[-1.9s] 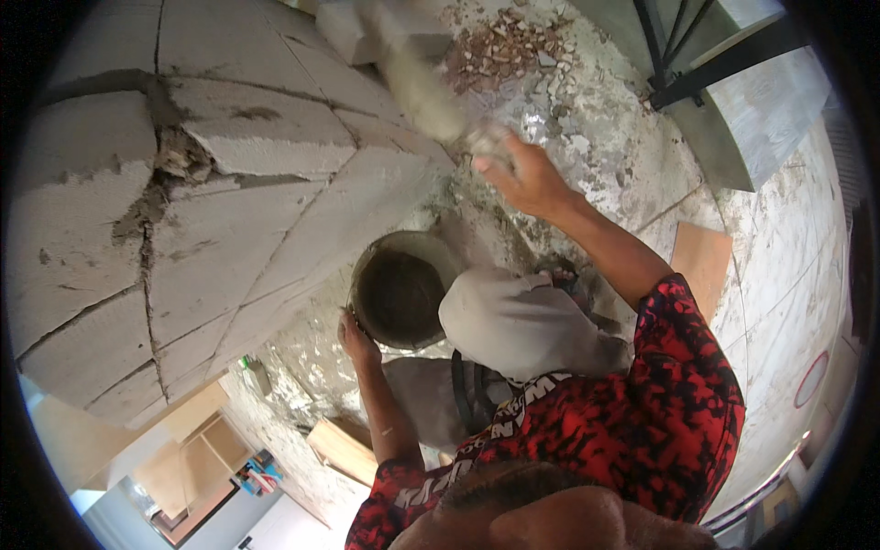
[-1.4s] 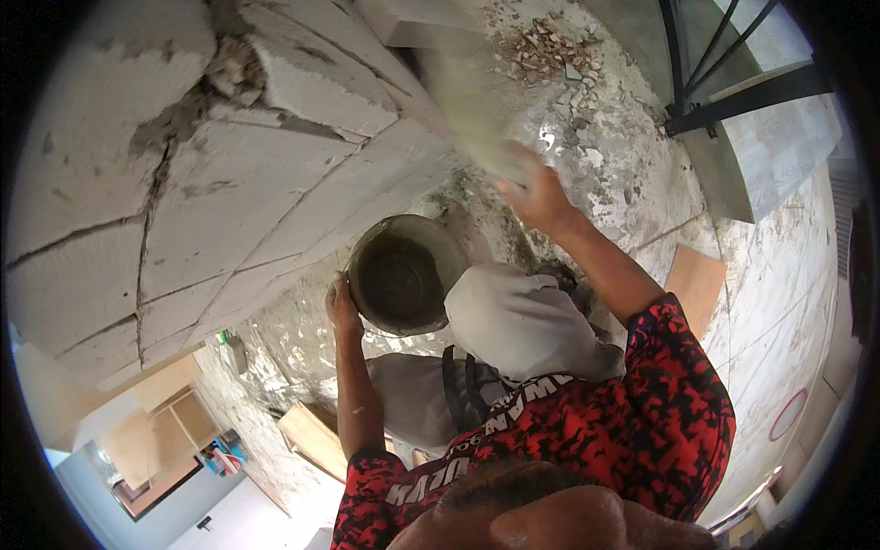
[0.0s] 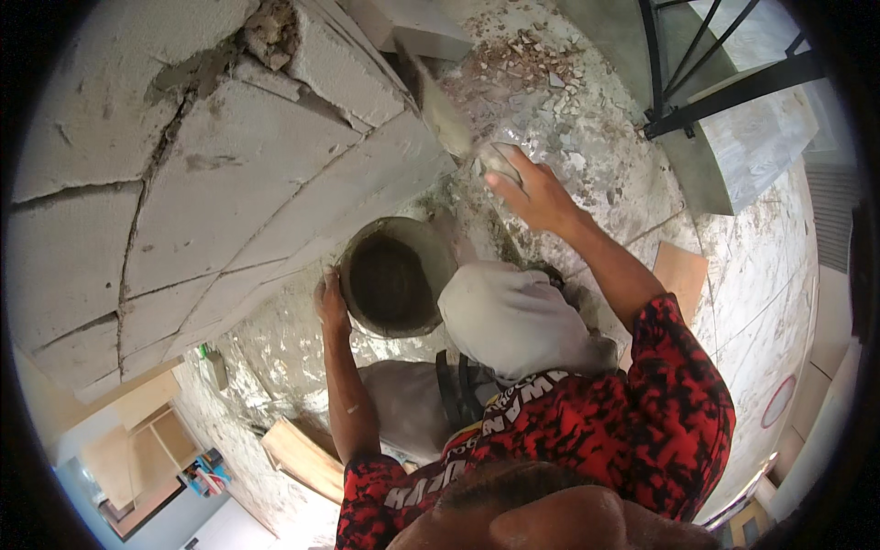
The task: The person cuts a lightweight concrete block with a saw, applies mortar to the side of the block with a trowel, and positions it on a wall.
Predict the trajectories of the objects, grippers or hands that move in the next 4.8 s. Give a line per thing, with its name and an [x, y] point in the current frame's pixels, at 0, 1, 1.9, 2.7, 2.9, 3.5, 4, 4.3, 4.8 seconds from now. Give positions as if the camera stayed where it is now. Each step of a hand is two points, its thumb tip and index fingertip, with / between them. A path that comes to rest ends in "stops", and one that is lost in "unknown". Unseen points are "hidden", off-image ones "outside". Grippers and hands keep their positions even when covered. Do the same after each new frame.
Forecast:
pointed masonry trowel: [448, 124] [481, 103] [448, 128] [541, 97] [462, 119] [451, 138] [509, 98] [479, 96] [429, 106]
right hand: [487, 180]/[494, 143] [502, 171]/[505, 146] [481, 181]/[491, 155] [502, 177]/[511, 145] [488, 177]/[495, 157] [486, 176]/[494, 159] [492, 162]/[499, 143] [486, 158]/[496, 129] [475, 155]/[480, 137]

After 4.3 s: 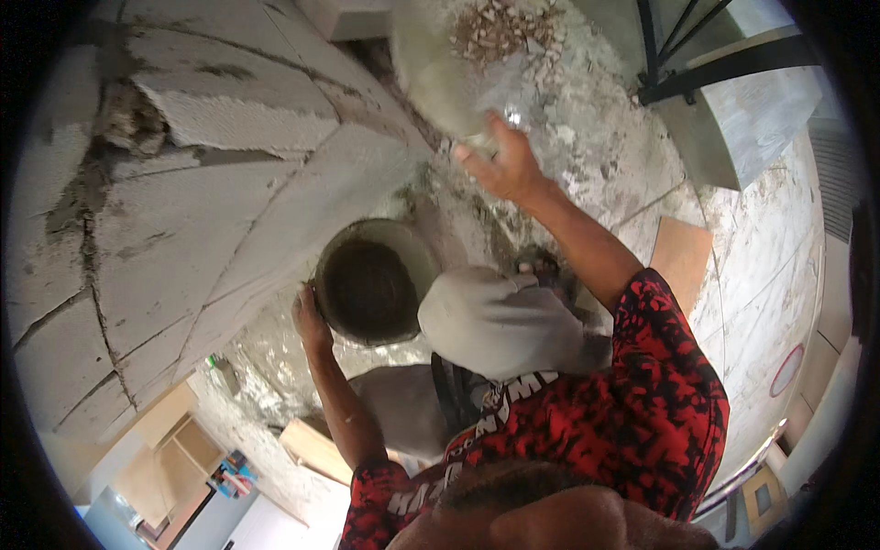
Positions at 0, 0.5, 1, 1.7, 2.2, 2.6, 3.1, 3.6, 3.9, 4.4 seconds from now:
pointed masonry trowel: [440, 82] [387, 100] [485, 71] [462, 93] [441, 70] [517, 85] [422, 67] [379, 88] [382, 91] [497, 61]
right hand: [455, 154]/[466, 117] [445, 149]/[450, 127] [449, 165]/[448, 131] [450, 169]/[447, 129] [452, 144]/[455, 124] [448, 144]/[451, 118] [438, 127]/[443, 111] [421, 145]/[429, 122] [420, 133]/[429, 111] [443, 134]/[441, 108]

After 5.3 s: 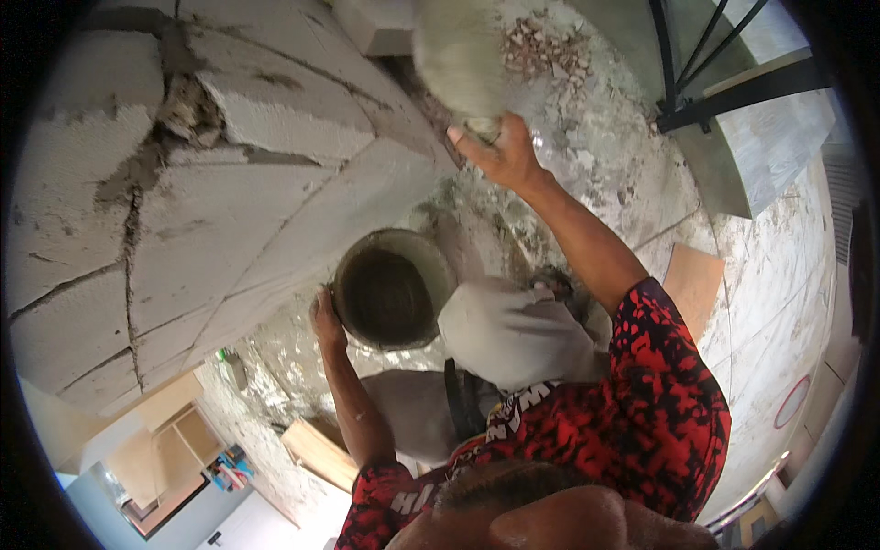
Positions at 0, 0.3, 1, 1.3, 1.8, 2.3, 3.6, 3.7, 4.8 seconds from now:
pointed masonry trowel: [462, 66] [481, 69] [535, 114] [550, 110] [429, 100] [447, 112] [431, 115] [430, 109] [427, 117]
left hand: [323, 289]/[340, 287] [318, 284]/[339, 283] [315, 285]/[338, 282] [316, 285]/[337, 282] [317, 281]/[340, 280] [321, 275]/[341, 274] stops
right hand: [453, 139]/[459, 117] [467, 150]/[469, 124] [472, 149]/[472, 128] [465, 159]/[470, 128] [469, 163]/[474, 145] [465, 162]/[468, 141] [472, 172]/[469, 149] [475, 167]/[471, 143] [472, 160]/[472, 137]

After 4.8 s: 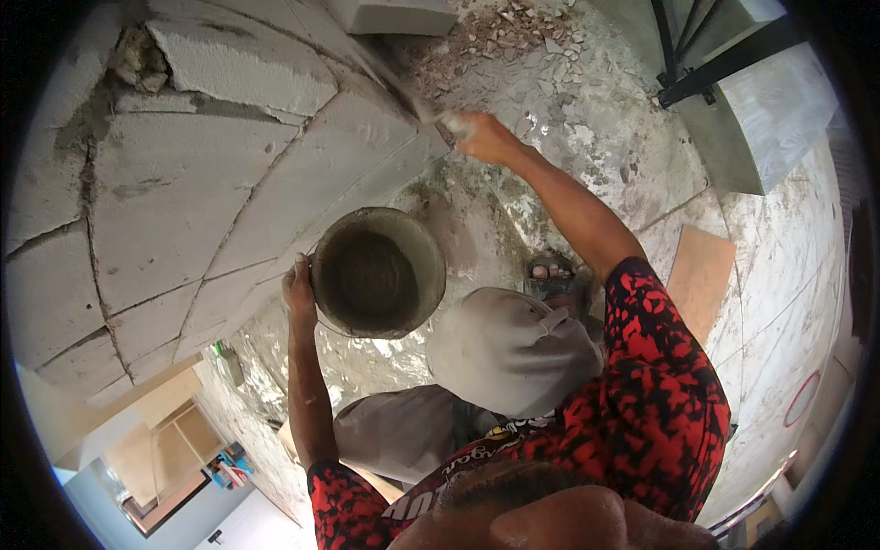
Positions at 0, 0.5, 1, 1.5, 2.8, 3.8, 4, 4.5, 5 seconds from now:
round mortar bucket: [378, 272] [380, 273] [380, 271] [376, 276] [383, 273] [405, 275] [392, 269] [382, 261] [384, 261]
pointed masonry trowel: [407, 94] [440, 49] [390, 47] [368, 42] [449, 226] [412, 289] [415, 278] [360, 36] outside
left hand: [299, 258]/[321, 257] [302, 257]/[324, 263] [302, 257]/[321, 261] [301, 261]/[323, 262] [315, 241]/[337, 242] [350, 242]/[360, 241] [326, 245]/[343, 244] [307, 247]/[325, 248] [310, 243]/[328, 243]
right hand: [456, 135]/[456, 113] [451, 120]/[447, 95] [424, 88]/[426, 58] [408, 51]/[402, 32] [509, 236]/[503, 203] [439, 280]/[435, 263] [460, 281]/[452, 261] [470, 123]/[461, 55] outside

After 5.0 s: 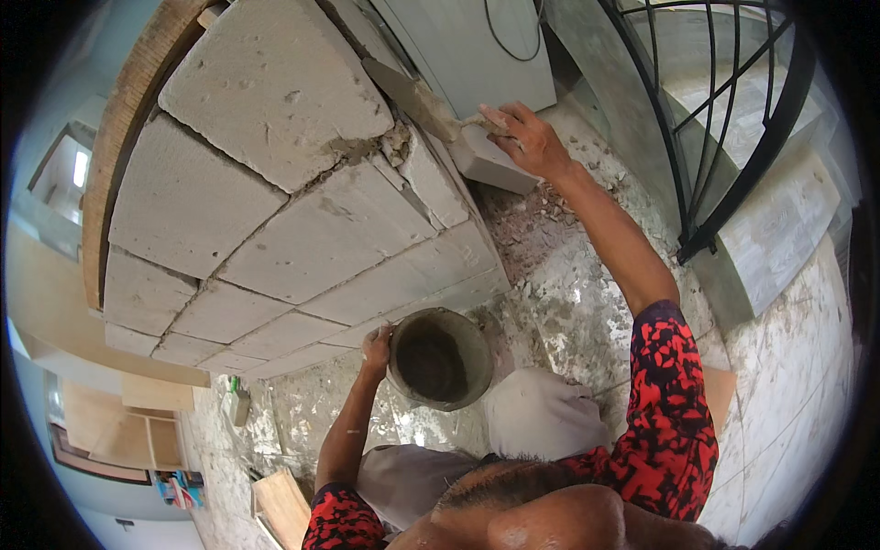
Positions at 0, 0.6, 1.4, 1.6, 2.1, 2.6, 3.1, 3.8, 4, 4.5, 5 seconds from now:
round mortar bucket: [440, 359] [442, 359] [444, 359] [446, 359] [445, 361] [442, 360] [443, 361] [446, 361] [446, 358] [442, 360] [380, 373]
pointed masonry trowel: [432, 110] [461, 83] [458, 102] [474, 118] [579, 143] [474, 103] [400, 55] [424, 16] [425, 31] [485, 339] [419, 371]
left hand: [387, 322]/[399, 330] [392, 320]/[404, 328] [396, 318]/[409, 327] [398, 318]/[410, 327] [404, 317]/[414, 325] [394, 320]/[406, 329] [398, 319]/[410, 327] [403, 318]/[414, 328] [403, 317]/[412, 326] [400, 314]/[413, 325] [329, 330]/[352, 347]
right hand: [498, 138]/[485, 108] [530, 126]/[521, 88] [555, 120]/[527, 83] [577, 129]/[543, 90] [638, 152]/[599, 100] [537, 160]/[517, 133] [463, 92]/[455, 52] [499, 60]/[485, 19] [502, 73]/[487, 27] [529, 329]/[522, 316] [456, 371]/[447, 357]

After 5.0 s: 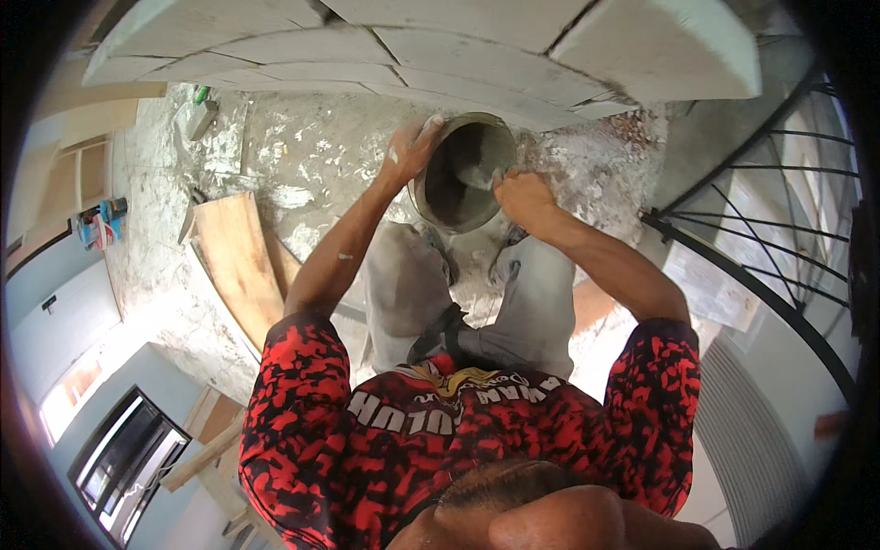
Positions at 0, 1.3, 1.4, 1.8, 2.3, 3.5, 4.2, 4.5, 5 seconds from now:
round mortar bucket: [462, 172] [390, 187] [395, 177] [478, 163] [293, 324] hidden [450, 70] [463, 248] [436, 286]
pointed masonry trowel: [478, 177] [771, 261] [789, 247] [553, 143] [446, 353] [328, 106] [696, 182] [778, 162] [691, 125]
left hand: [439, 120]/[436, 133] [210, 251]/[256, 206] [187, 271]/[230, 217] [191, 436]/[219, 319] [171, 469]/[183, 381] unknown
right hand: [509, 196]/[504, 180] [780, 350]/[778, 302] [805, 342]/[806, 275] [633, 336]/[580, 323] [599, 398]/[586, 296] [552, 28]/outside [791, 300]/[748, 245] [802, 258]/[788, 235] [719, 183]/[707, 171]

